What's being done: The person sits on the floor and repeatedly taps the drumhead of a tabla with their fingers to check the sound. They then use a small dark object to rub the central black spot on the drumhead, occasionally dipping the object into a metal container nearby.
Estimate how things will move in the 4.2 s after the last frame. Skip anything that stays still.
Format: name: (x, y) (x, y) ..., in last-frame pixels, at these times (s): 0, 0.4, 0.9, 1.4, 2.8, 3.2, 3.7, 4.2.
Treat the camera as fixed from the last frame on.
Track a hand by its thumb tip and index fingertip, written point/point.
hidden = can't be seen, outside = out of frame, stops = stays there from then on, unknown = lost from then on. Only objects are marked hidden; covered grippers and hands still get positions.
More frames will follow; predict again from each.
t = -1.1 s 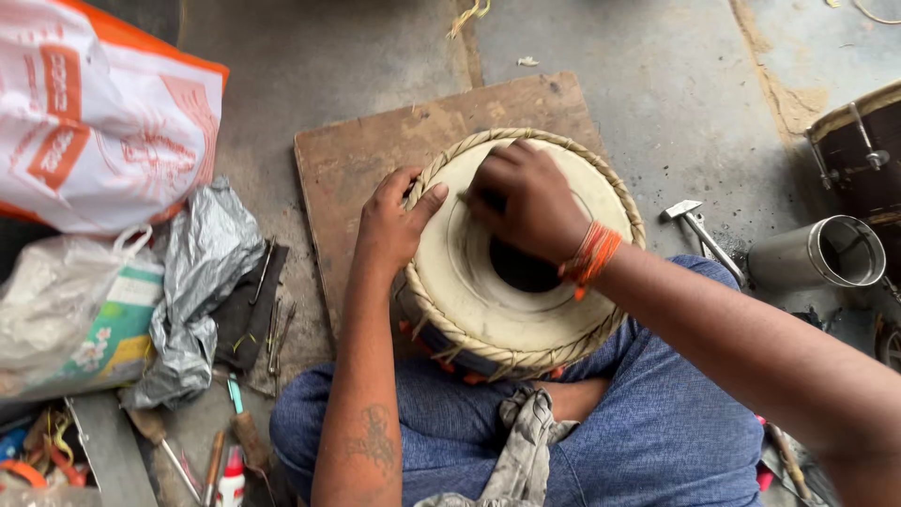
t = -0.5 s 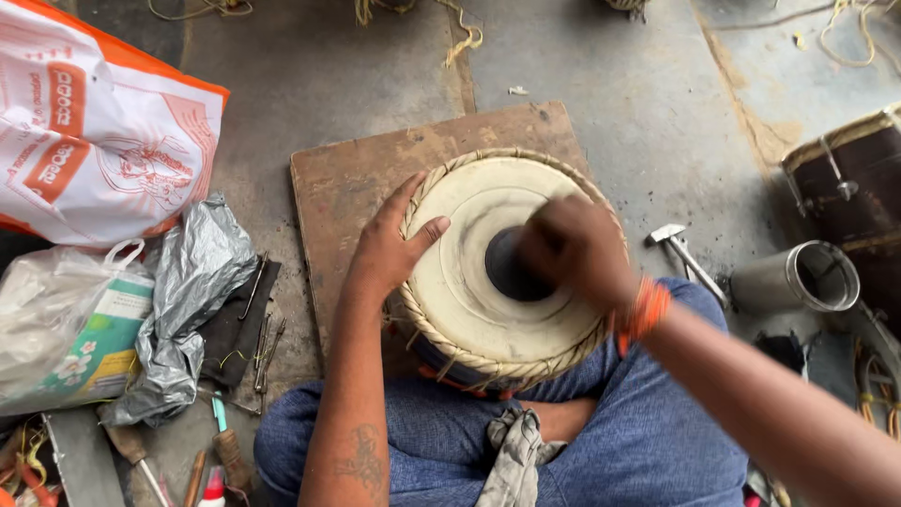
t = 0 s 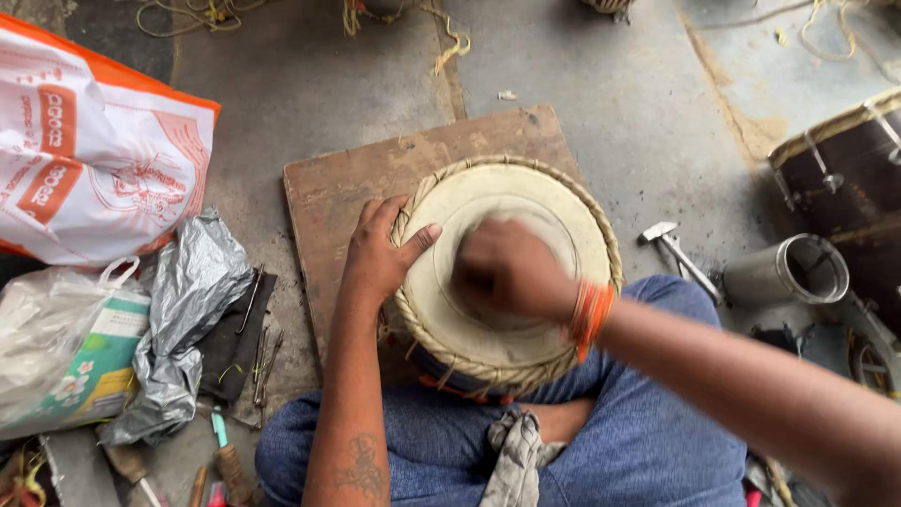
small dark rubbing stone: (477, 270) (473, 267) (534, 227) (501, 237) (519, 255) (511, 300) (486, 216) (483, 288)
left hand: (438, 228)/(404, 198) (438, 231)/(402, 193) (435, 232)/(391, 218) (419, 221)/(419, 187) (440, 228)/(397, 203) (449, 239)/(413, 192) (437, 228)/(412, 195) (427, 229)/(401, 197)
right hand: (461, 261)/(472, 248) (469, 257)/(470, 246) (503, 242)/(521, 233) (480, 259)/(496, 250) (494, 253)/(515, 241) (497, 269)/(508, 252) (457, 237)/(472, 226) (477, 249)/(490, 238)

